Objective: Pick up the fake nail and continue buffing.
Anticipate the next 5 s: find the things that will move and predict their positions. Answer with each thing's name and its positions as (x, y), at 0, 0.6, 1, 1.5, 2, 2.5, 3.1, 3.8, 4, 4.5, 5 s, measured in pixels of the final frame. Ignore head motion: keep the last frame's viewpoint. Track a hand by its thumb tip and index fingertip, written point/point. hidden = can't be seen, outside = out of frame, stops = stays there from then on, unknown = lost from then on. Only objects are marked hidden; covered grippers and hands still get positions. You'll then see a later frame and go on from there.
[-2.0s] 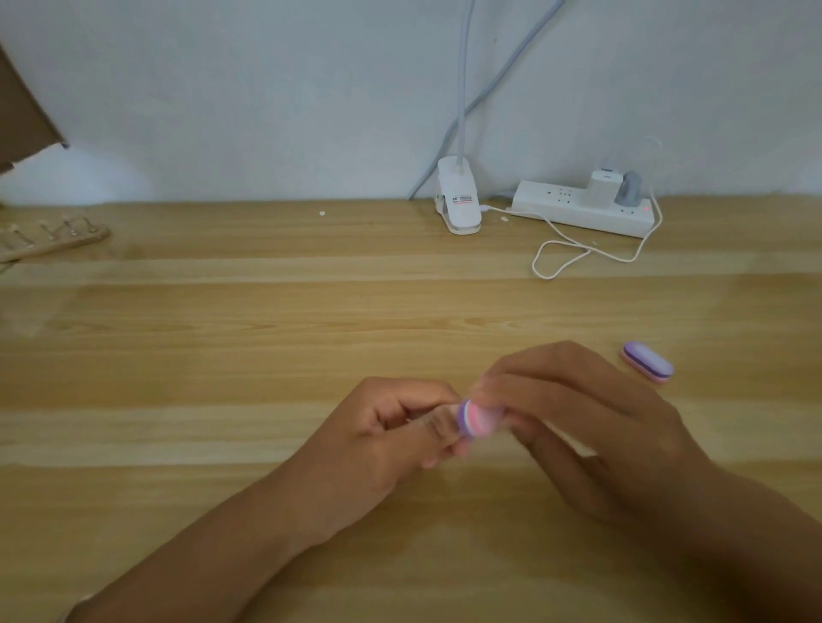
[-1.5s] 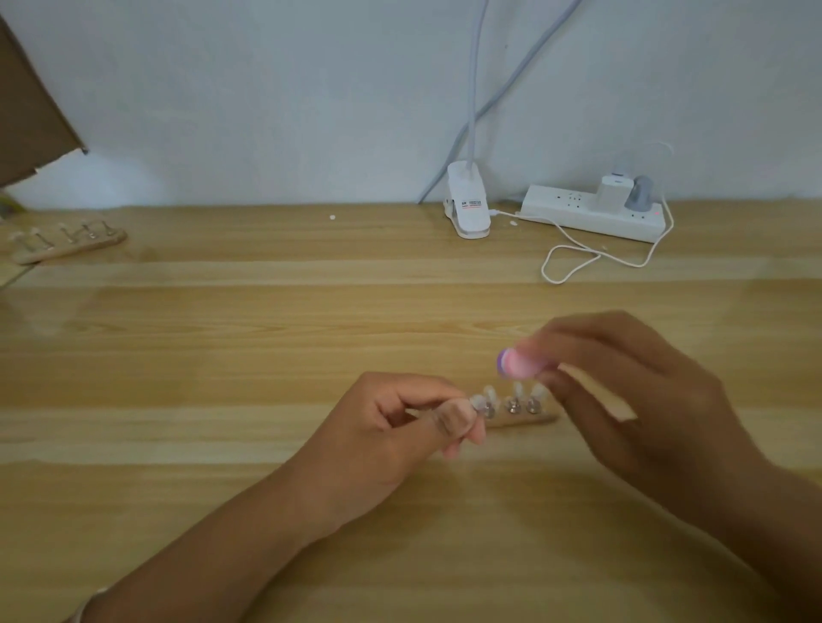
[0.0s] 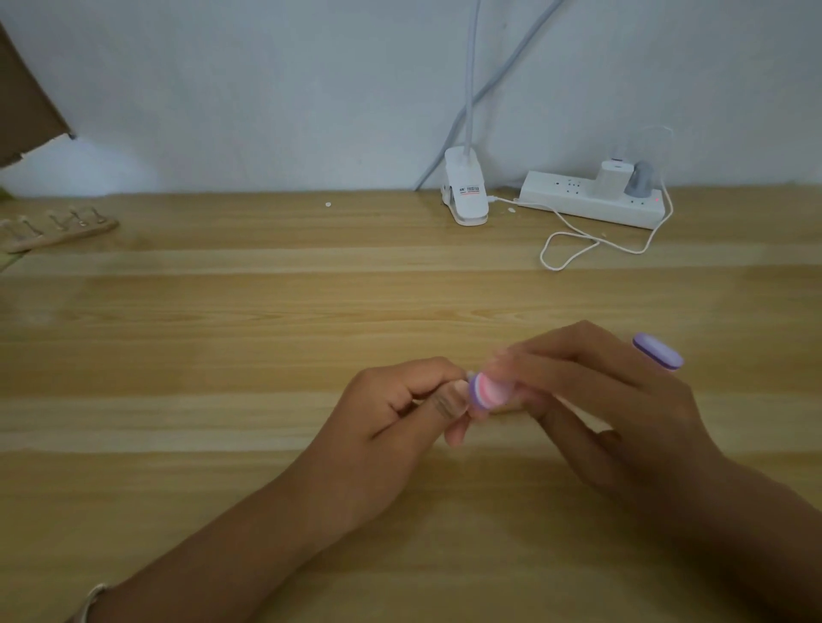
pink and purple nail buffer block: (489, 390) (522, 346) (475, 401) (502, 376) (492, 381) (498, 368) (495, 376) (490, 385) (489, 385) (491, 379) (508, 360)
fake nail on metal stand: (470, 379) (470, 381) (474, 386) (479, 392) (476, 387) (473, 382) (476, 388) (477, 395) stops
left hand: (471, 382)/(482, 430) (467, 378)/(486, 417) (472, 398)/(480, 428) (471, 399)/(488, 418) (477, 396)/(490, 422) (467, 386)/(489, 413) (478, 387)/(492, 423) (479, 393)/(495, 421) (479, 396)/(493, 418) (474, 411)/(484, 433) (469, 404)/(485, 419)
right hand: (520, 367)/(493, 354) (550, 344)/(528, 324) (515, 376)/(472, 366) (522, 373)/(487, 360) (516, 376)/(487, 357) (526, 362)/(502, 345) (519, 374)/(499, 344) (514, 381)/(494, 356) (512, 381)/(489, 362) (510, 375)/(492, 360) (521, 372)/(505, 350)

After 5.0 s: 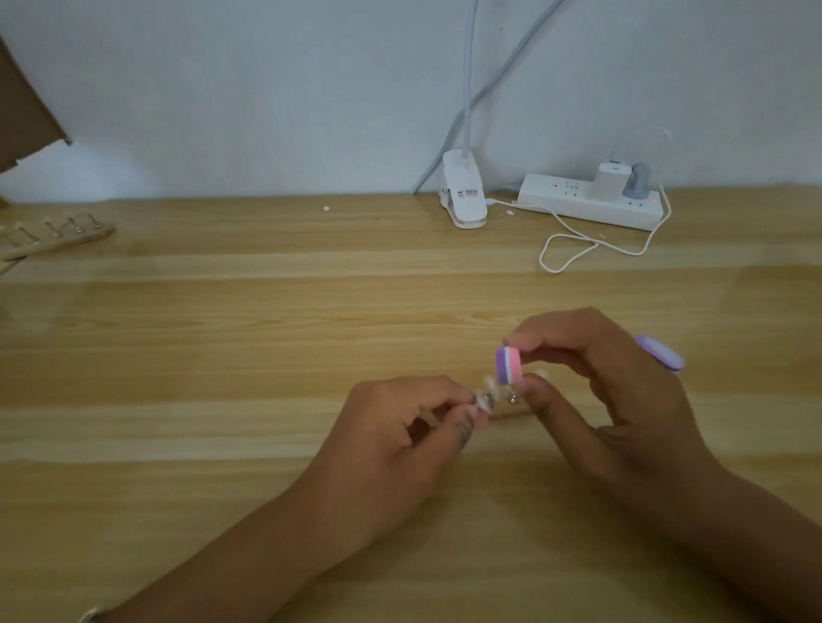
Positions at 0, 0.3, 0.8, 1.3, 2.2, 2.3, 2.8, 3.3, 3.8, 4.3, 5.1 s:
pink and purple nail buffer block: (510, 365) (495, 379) (506, 358) (482, 399) (518, 351) (521, 347) (501, 385) (501, 378) (485, 407) (496, 380) (499, 378)
fake nail on metal stand: (482, 403) (478, 395) (472, 387) (472, 383) (473, 374) (472, 375) (479, 393) stops
left hand: (471, 409)/(487, 424) (478, 398)/(489, 413) (464, 391)/(484, 408) (475, 386)/(491, 388) (467, 382)/(490, 406) (470, 384)/(494, 411) (475, 396)/(493, 445) (476, 397)/(483, 451) (479, 397)/(472, 441) (480, 402)/(483, 424) (479, 396)/(489, 407)
right hand: (523, 377)/(506, 355) (517, 377)/(499, 367) (531, 357)/(503, 343) (520, 374)/(488, 361) (548, 345)/(524, 325) (543, 346)/(529, 316) (530, 369)/(502, 354) (528, 365)/(499, 348) (519, 380)/(489, 356) (531, 362)/(495, 331) (536, 360)/(503, 336)

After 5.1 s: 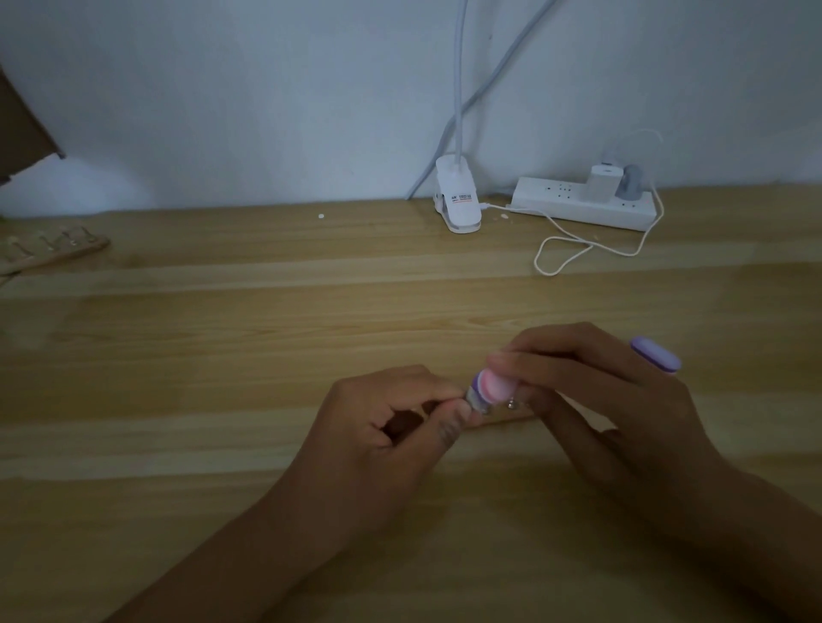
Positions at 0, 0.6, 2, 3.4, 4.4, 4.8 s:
pink and purple nail buffer block: (495, 385) (490, 386) (484, 394) (483, 394) (460, 432) (483, 405)
fake nail on metal stand: (475, 401) (468, 392) (456, 387) (456, 385) hidden hidden
left hand: (474, 405)/(485, 415) (479, 399)/(492, 423) (455, 385)/(461, 428) (459, 388)/(474, 424) (468, 398)/(464, 452) (458, 398)/(441, 451)
right hand: (531, 367)/(498, 343) (524, 375)/(493, 351) (514, 385)/(487, 357) (512, 380)/(486, 359) (500, 403)/(465, 382) (511, 392)/(483, 364)

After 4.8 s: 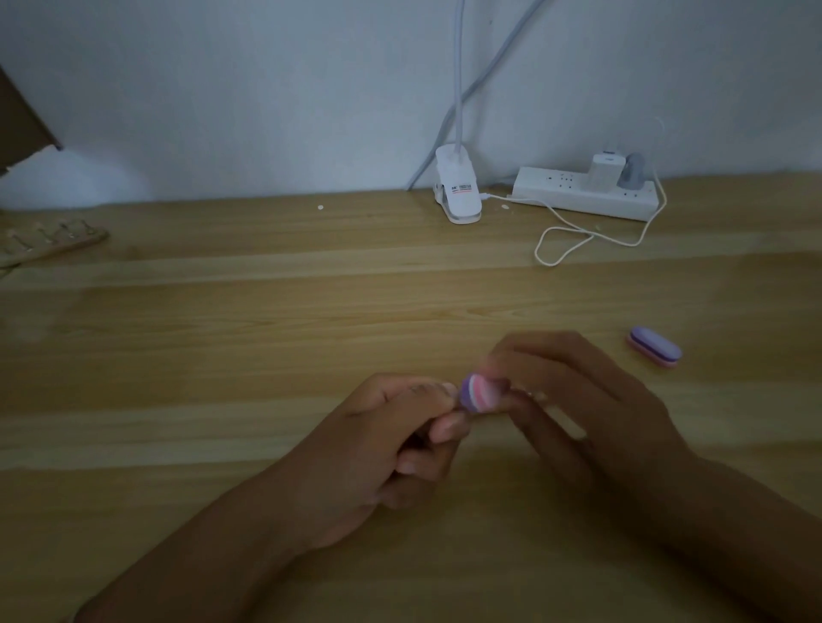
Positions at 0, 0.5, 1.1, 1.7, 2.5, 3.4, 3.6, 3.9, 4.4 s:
pink and purple nail buffer block: (482, 393) (487, 391) (517, 330) (551, 386) (527, 399) (585, 400) (577, 401) (557, 378) (486, 386)
left hand: (457, 386)/(440, 438) (453, 375)/(435, 426) (442, 365)/(430, 421) (460, 389)/(485, 414) (454, 422)/(446, 389) (477, 414)/(475, 373) (472, 404)/(491, 391) (469, 388)/(476, 394) (472, 395)/(478, 396)
right hand: (510, 380)/(482, 352) (509, 386)/(482, 362) (535, 339)/(521, 322) (492, 407)/(481, 362) (464, 392)/(459, 385) (489, 411)/(480, 371) (483, 415)/(473, 378) (525, 404)/(492, 342) (501, 385)/(477, 351)

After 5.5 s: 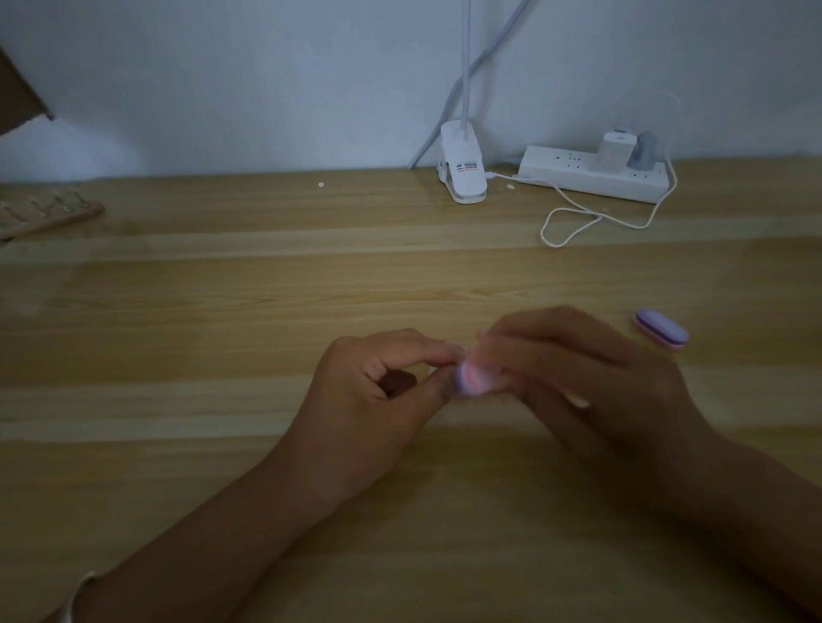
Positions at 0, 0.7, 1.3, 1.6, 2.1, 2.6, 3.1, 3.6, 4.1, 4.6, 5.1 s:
pink and purple nail buffer block: (478, 378) (478, 375) (477, 375) (482, 377) (460, 395) (482, 372) (495, 354) (503, 334) (473, 375) (468, 386) (489, 386)
fake nail on metal stand: hidden hidden (461, 347) (467, 352) (464, 353) (464, 353) (474, 360) (468, 351) (467, 353) (466, 354) (469, 360)
left hand: (470, 377)/(483, 365) (470, 372)/(483, 364) (456, 363)/(472, 355) (463, 370)/(476, 366) (475, 378)/(487, 362) (474, 373)/(488, 368) (467, 369)/(479, 376) (458, 352)/(478, 366) (460, 362)/(479, 368) (458, 366)/(477, 373) (467, 367)/(493, 389)
right hand: (506, 364)/(472, 354) (507, 354)/(477, 342) (501, 359)/(476, 354) (515, 348)/(486, 336) (499, 372)/(466, 358) (516, 352)/(481, 341) (523, 346)/(492, 332) (531, 335)/(509, 311) (514, 350)/(476, 335) (490, 379)/(460, 379) (523, 364)/(493, 352)

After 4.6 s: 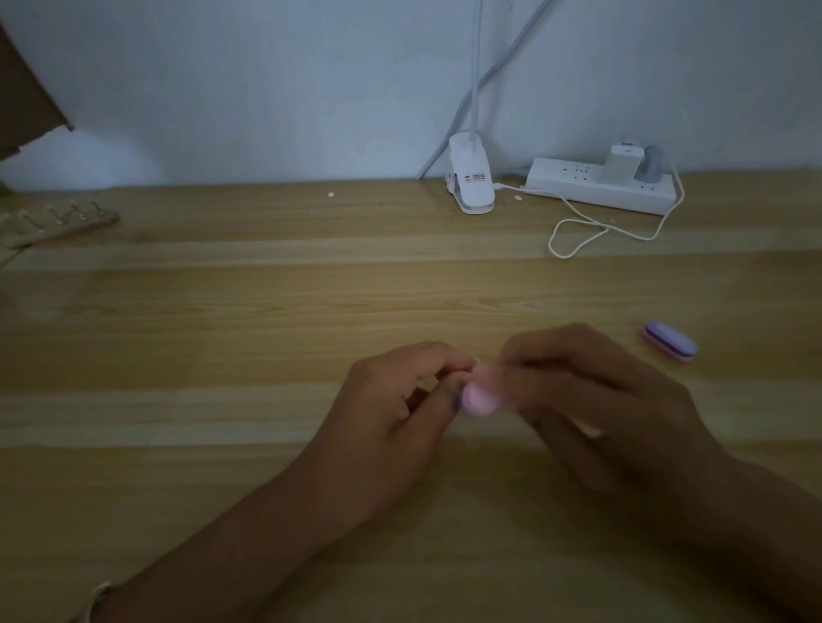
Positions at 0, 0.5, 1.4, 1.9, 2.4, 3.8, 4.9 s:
pink and purple nail buffer block: (480, 397) (501, 398) (510, 385) (507, 379) (543, 331) (620, 361) (601, 410)
fake nail on metal stand: (477, 365) (480, 370) (487, 382) (482, 374) (475, 369) (488, 369) (478, 367)
left hand: (468, 377)/(488, 384) (479, 378)/(505, 400) (482, 375)/(479, 422) (478, 375)/(485, 415) (468, 363)/(482, 404) (478, 371)/(497, 381) (490, 389)/(514, 396)
right hand: (502, 391)/(472, 390) (534, 376)/(505, 364) (535, 369)/(502, 359) (529, 370)/(503, 352) (548, 340)/(546, 312) (541, 346)/(530, 335) (505, 388)/(495, 363)

